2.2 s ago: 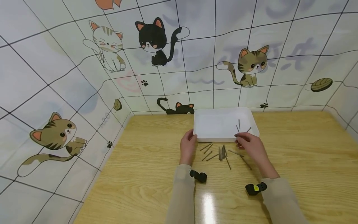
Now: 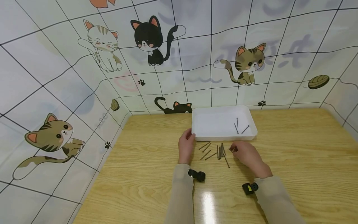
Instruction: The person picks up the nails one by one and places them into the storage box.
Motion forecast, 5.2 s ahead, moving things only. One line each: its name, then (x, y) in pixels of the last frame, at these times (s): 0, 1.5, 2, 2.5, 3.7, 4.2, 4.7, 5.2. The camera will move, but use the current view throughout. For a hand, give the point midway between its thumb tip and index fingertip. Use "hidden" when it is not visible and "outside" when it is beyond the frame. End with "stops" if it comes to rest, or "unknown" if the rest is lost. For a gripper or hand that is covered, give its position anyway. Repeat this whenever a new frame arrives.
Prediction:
thin metal nail: (232, 151) (233, 144) (234, 126) (236, 116) (232, 117) (232, 117) (233, 121) (233, 121)
right hand: (235, 151) (235, 144) (235, 124) (238, 113) (236, 117) (236, 118) (235, 115) (238, 116)

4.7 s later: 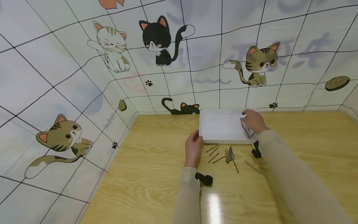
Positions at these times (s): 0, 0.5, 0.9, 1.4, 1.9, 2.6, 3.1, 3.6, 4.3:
thin metal nail: (253, 167) (253, 167) (253, 167) (253, 167) (253, 167) (253, 167) (253, 167) (248, 161) hidden
right hand: (245, 117) (248, 118) (255, 128) (253, 141) (251, 148) (251, 158) (253, 161) (252, 160) (253, 163)

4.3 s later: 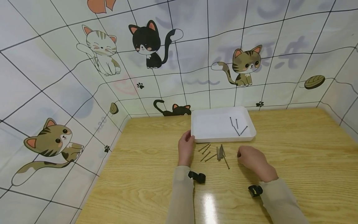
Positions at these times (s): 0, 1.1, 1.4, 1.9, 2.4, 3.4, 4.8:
thin metal nail: hidden hidden (244, 156) (244, 156) (245, 152) (238, 131) (232, 127)
right hand: (242, 159) (244, 157) (245, 157) (245, 158) (246, 155) (239, 132) (234, 126)

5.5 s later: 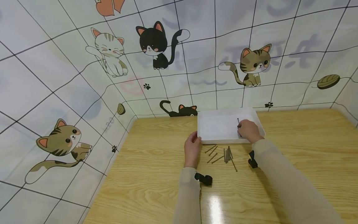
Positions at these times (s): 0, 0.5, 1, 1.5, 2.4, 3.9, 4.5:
right hand: (242, 129) (243, 128) (244, 127) (244, 128) (238, 139) (236, 152) (234, 156)

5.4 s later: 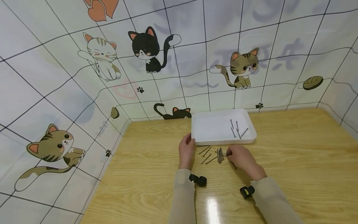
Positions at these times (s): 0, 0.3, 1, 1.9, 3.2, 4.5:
thin metal nail: (225, 156) (224, 156) (225, 154) (229, 158) (230, 128) (227, 122)
right hand: (230, 157) (229, 157) (229, 154) (238, 159) (231, 129) (231, 125)

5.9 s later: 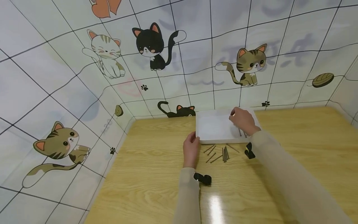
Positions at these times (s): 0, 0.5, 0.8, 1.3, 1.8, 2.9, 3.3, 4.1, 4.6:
right hand: (234, 117) (236, 122) (237, 128) (239, 137) (239, 140) (240, 144) (238, 148) (240, 152) (244, 158)

